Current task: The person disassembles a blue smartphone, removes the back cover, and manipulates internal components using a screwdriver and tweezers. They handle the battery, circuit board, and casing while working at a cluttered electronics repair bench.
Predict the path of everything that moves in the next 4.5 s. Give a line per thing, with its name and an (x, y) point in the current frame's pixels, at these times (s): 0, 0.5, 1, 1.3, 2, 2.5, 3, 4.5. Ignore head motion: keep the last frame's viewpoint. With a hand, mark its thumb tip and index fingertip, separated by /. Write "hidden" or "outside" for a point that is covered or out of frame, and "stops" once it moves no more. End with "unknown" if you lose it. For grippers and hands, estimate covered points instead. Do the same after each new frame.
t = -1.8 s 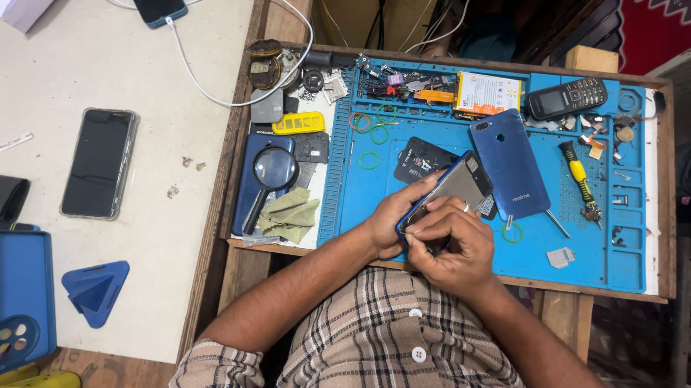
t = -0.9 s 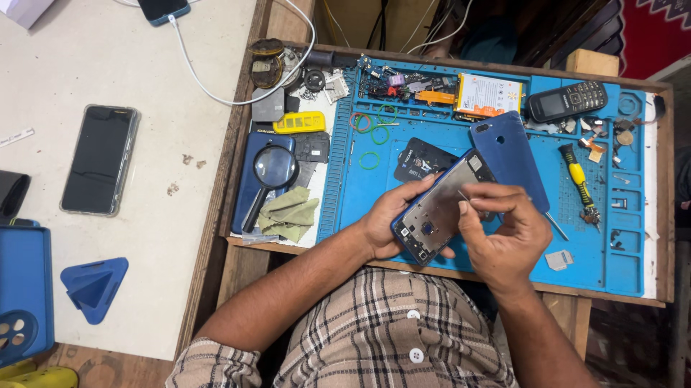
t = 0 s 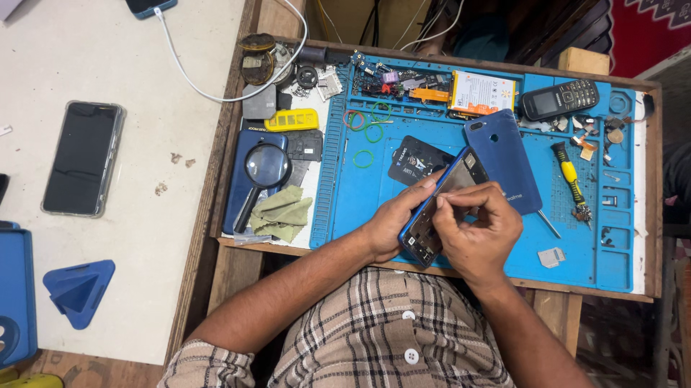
blue smartphone body with exposed metal plate: (445, 205) (434, 199) (431, 195) (433, 195) (439, 199) (441, 200) (441, 202) (429, 185)
small thin metal blade: hidden hidden hidden hidden hidden hidden (553, 169) (480, 229)
left hand: (429, 182)/(456, 170) (414, 168)/(462, 177) (411, 166)/(459, 172) (412, 162)/(464, 173) (415, 162)/(471, 177) (419, 167)/(471, 177) (423, 170)/(471, 178) (406, 159)/(456, 160)
right hand: (440, 199)/(453, 202) (505, 184)/(516, 189) (528, 171)/(537, 174) (542, 168)/(550, 171) (553, 162)/(560, 157) (545, 170)/(568, 156) (545, 168)/(557, 155) (522, 174)/(524, 166)

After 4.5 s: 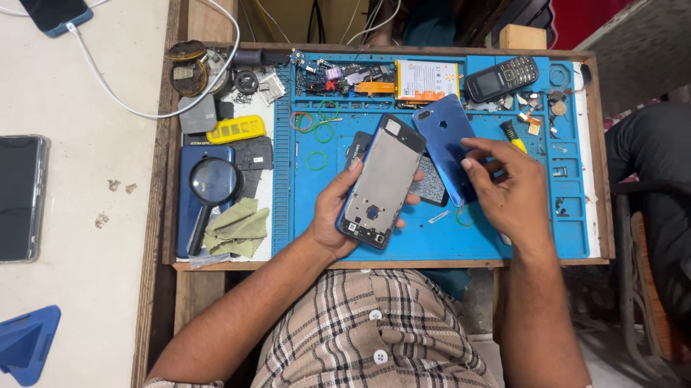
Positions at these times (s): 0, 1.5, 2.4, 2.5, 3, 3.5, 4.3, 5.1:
blue smartphone body with exposed metal plate: (381, 181) (376, 187) (387, 199) (386, 200) (393, 192) (393, 194) (379, 184) (364, 158)
left hand: (354, 158)/(405, 153) (327, 152)/(397, 149) (368, 165)/(414, 169) (368, 163)/(414, 168) (373, 167)/(404, 151) (375, 171)/(405, 155) (370, 202)/(392, 141) (354, 221)/(350, 127)
right hand: (470, 158)/(471, 150) (446, 232)/(442, 219) (421, 174)/(422, 162) (412, 176)/(413, 165) (393, 188)/(399, 182) (397, 178)/(407, 179) (464, 142)/(465, 129) (416, 179)/(402, 182)

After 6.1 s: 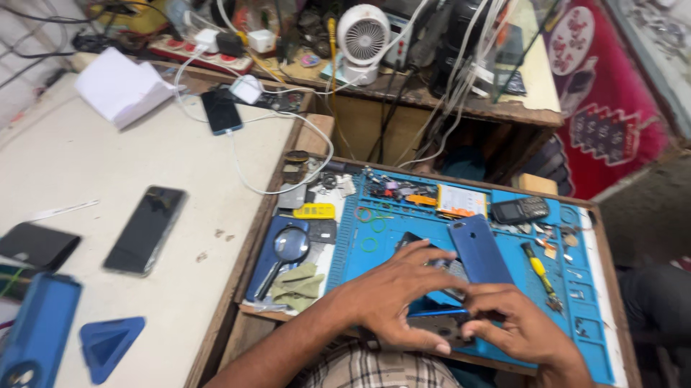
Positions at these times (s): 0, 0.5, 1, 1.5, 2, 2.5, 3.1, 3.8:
blue smartphone body with exposed metal plate: (423, 325) (426, 338) (426, 336) (438, 325) (443, 320) (435, 287) stops
left hand: (439, 351)/(459, 289) (443, 325)/(440, 319) (447, 310)/(460, 326) (444, 300)/(455, 322) (441, 291)/(458, 310) (427, 260)/(460, 278) (429, 261)/(460, 273) (430, 260)/(460, 272)
right hand: (465, 330)/(470, 320) (476, 338)/(481, 330) (479, 328)/(481, 328) (489, 309)/(490, 313) (493, 302)/(492, 302) (505, 259)/(503, 250) (494, 258)/(506, 236) (488, 263)/(497, 244)

